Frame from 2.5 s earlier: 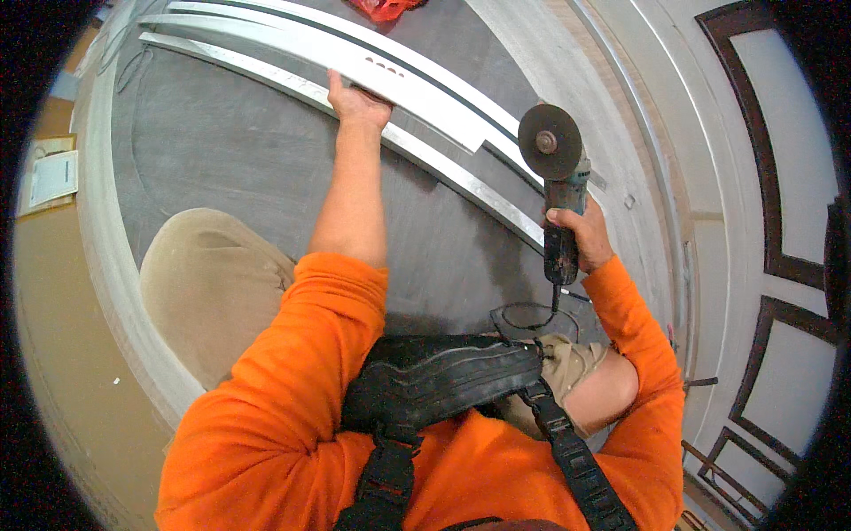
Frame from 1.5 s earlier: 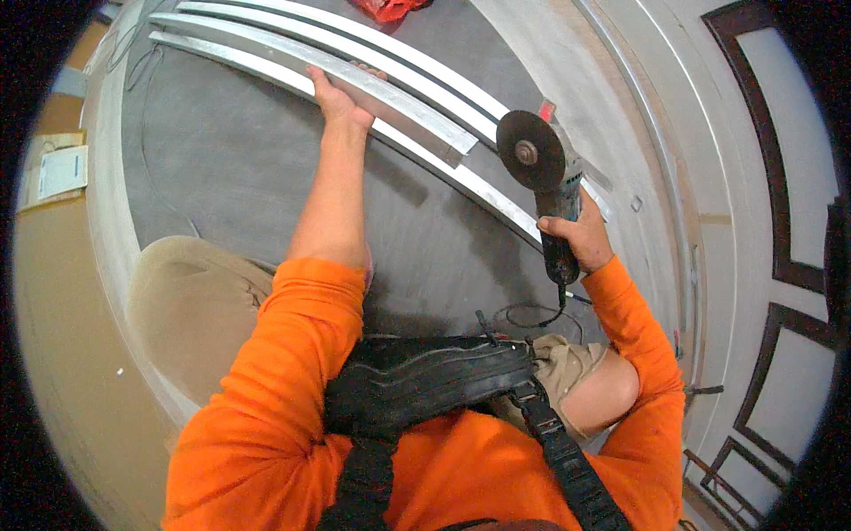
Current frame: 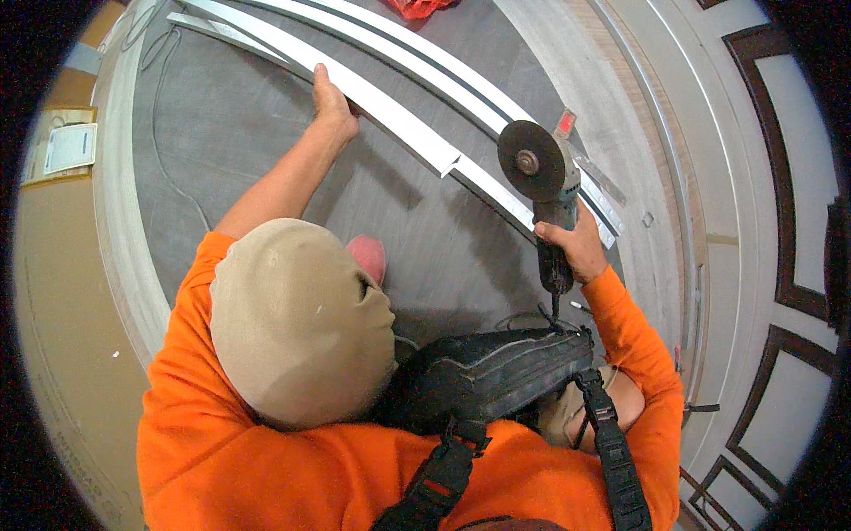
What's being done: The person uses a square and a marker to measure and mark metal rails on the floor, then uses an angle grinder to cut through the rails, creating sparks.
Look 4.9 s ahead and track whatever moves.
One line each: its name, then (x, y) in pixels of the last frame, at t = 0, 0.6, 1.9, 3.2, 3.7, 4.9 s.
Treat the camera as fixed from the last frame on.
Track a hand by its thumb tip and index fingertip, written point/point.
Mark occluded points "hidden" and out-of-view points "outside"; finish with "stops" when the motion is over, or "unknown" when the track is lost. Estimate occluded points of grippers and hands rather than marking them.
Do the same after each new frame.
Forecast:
angle grinder: (549, 199) (546, 190) (536, 199) (535, 199) (534, 198) (529, 192)
left hand: (322, 63)/(345, 67) (345, 57)/(352, 70) (324, 55)/(354, 66) stops
right hand: (540, 228)/(547, 198) (541, 221)/(547, 188) (532, 230)/(542, 183) (529, 231)/(551, 184) (528, 230)/(551, 183) (521, 224)/(548, 179)

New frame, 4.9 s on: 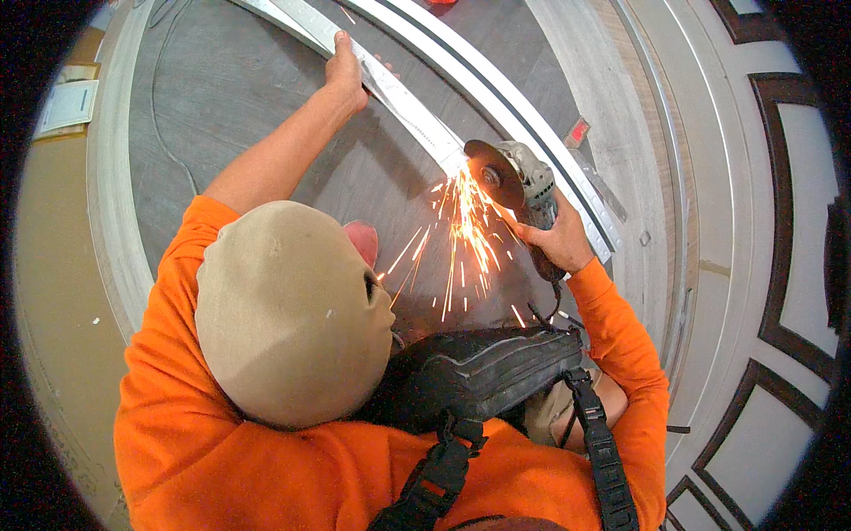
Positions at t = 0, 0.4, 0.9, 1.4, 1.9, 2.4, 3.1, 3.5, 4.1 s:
silver metal rail: (351, 56) (352, 56) (353, 53) (371, 50) (370, 53) (374, 54) stops
left hand: (340, 33)/(360, 48) (341, 36)/(360, 51) (346, 38)/(363, 50) (364, 31)/(363, 47) (366, 35)/(362, 51) stops

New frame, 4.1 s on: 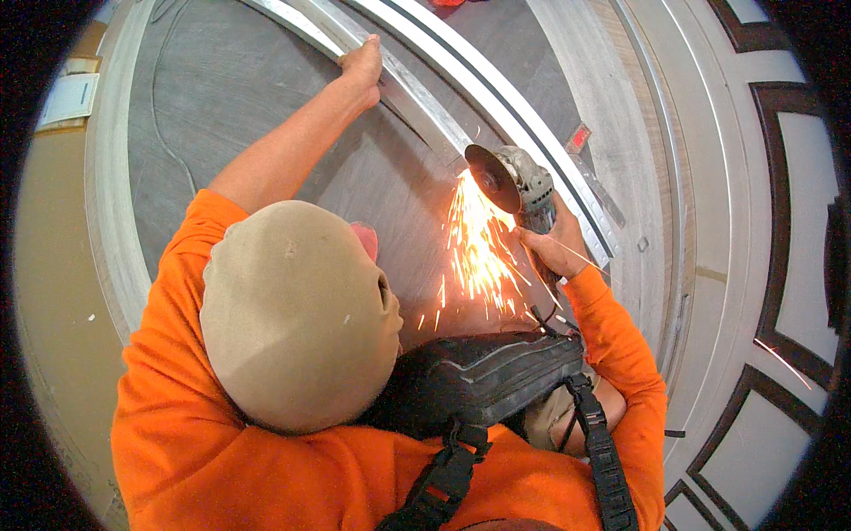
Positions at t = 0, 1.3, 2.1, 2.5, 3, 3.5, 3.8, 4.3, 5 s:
angle grinder: (528, 200) (542, 214) (534, 213) (531, 210) (530, 212) (529, 205) stops
silver metal rail: (375, 58) (362, 47) (353, 51) (350, 54) stops
left hand: (372, 38)/(368, 52) (339, 32)/(374, 38) (333, 34)/(363, 42) (332, 35)/(362, 43) (333, 37)/(361, 45) (334, 39)/(361, 48) (321, 43)/(359, 49) (326, 43)/(359, 50) (318, 55)/(362, 59)
right hand: (514, 233)/(541, 190) (530, 245)/(545, 205) (523, 244)/(543, 196) (520, 245)/(540, 192) (519, 244)/(540, 195) (516, 240)/(541, 193) (513, 238)/(535, 189) (513, 235)/(531, 184) (518, 233)/(534, 188)

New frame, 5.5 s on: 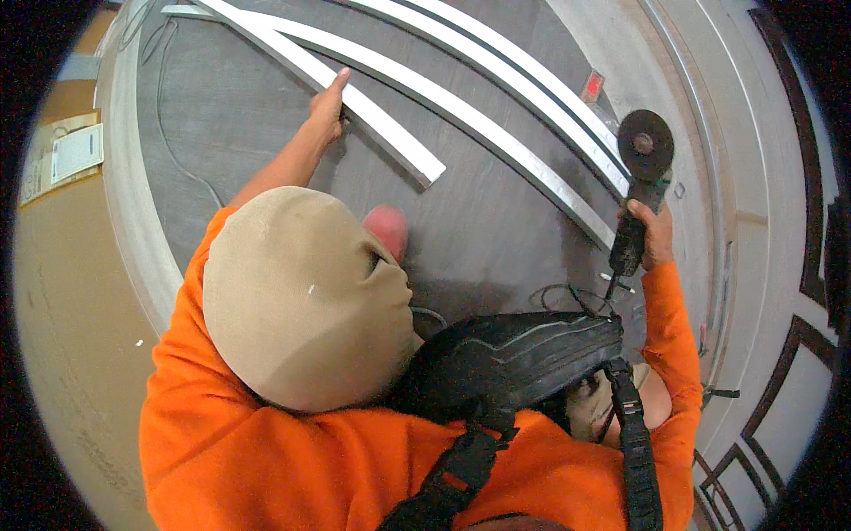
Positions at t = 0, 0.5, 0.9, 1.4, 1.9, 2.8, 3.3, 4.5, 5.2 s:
angle grinder: (641, 189) (674, 283) (678, 308) (677, 297) (679, 263) (603, 181) (586, 196) (566, 190) (562, 188)
silver metal rail: (326, 80) (340, 78) (388, 25) stops
silver metal rail: (432, 94) (432, 94) (432, 94) (432, 94) (428, 101) (372, 64) (350, 64) (353, 66) (356, 67)
left hand: (350, 71)/(343, 89) (347, 86)/(332, 95) (427, 43)/(417, 57) (437, 65)/(405, 86) (422, 82)/(415, 97) (333, 32)/(346, 33) (330, 41)/(343, 47) (342, 36)/(349, 45) (341, 37)/(350, 45)
right hand: (635, 202)/(638, 196) (664, 290)/(664, 287) (667, 316)/(664, 313) (669, 301)/(662, 301) (671, 269)/(666, 266) (598, 209)/(604, 188) (577, 228)/(591, 189) (559, 224)/(571, 175) (557, 220)/(567, 175)

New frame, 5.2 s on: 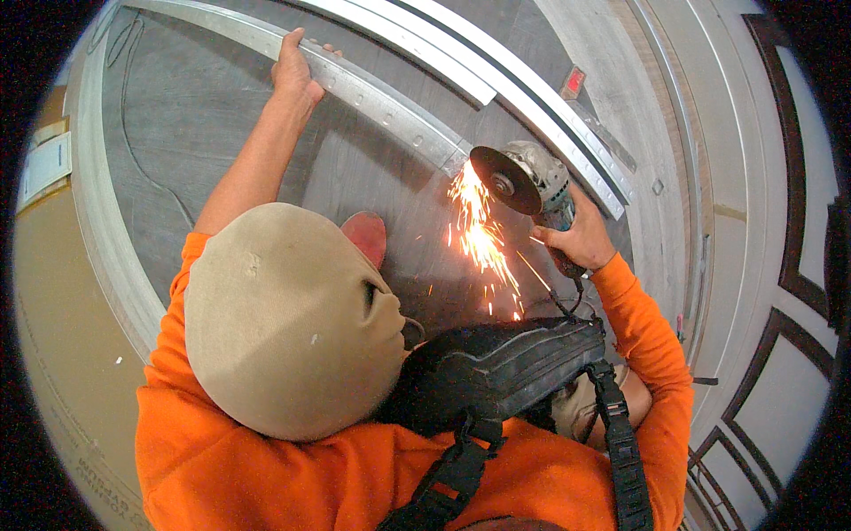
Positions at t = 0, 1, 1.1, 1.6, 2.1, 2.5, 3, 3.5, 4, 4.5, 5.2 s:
angle grinder: (543, 196) (535, 184) (532, 183) (552, 184) (546, 196) (539, 196) (538, 197) (536, 194) (533, 187) (532, 186) (528, 179)
left hand: (300, 32)/(310, 40) (300, 31)/(310, 41) (299, 31)/(309, 42) (278, 36)/(303, 38) (260, 51)/(304, 39) (260, 50)/(305, 38) stops
right hand: (536, 232)/(548, 181) (528, 220)/(547, 163) (527, 220)/(545, 160) (544, 223)/(553, 169) (540, 234)/(553, 179) (534, 234)/(550, 179) (534, 231)/(547, 178) (532, 228)/(547, 175) (528, 223)/(544, 170) (528, 221)/(544, 168) (524, 216)/(537, 161)

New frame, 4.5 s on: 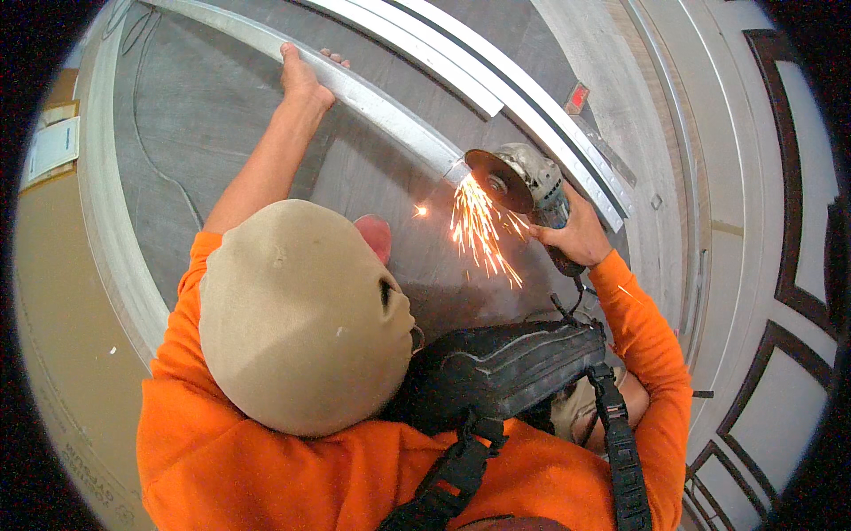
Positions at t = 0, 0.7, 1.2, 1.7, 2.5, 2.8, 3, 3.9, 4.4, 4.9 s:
angle grinder: (536, 196) (532, 190) (560, 191) (611, 221) (617, 237) (614, 232) stops
silver metal rail: (375, 25) (375, 25) (375, 25) (375, 25) (374, 24) (368, 16) (361, 25) (322, 21) (351, 31) (358, 35)
left hand: (283, 50)/(316, 49) (282, 52)/(318, 53) (308, 58)/(321, 72) (386, 74)/(383, 55) (402, 72)/(435, 48) (399, 58)/(423, 37) (394, 64)/(409, 47) (399, 74)/(363, 54) (416, 92)/(436, 80) (381, 107)/(348, 109)
right hand: (532, 231)/(548, 180) (528, 225)/(541, 173) (555, 224)/(569, 183) (602, 236)/(606, 224) (607, 249)/(609, 238) (604, 245)/(607, 232) (604, 249)/(608, 236) (601, 247)/(605, 233) stops

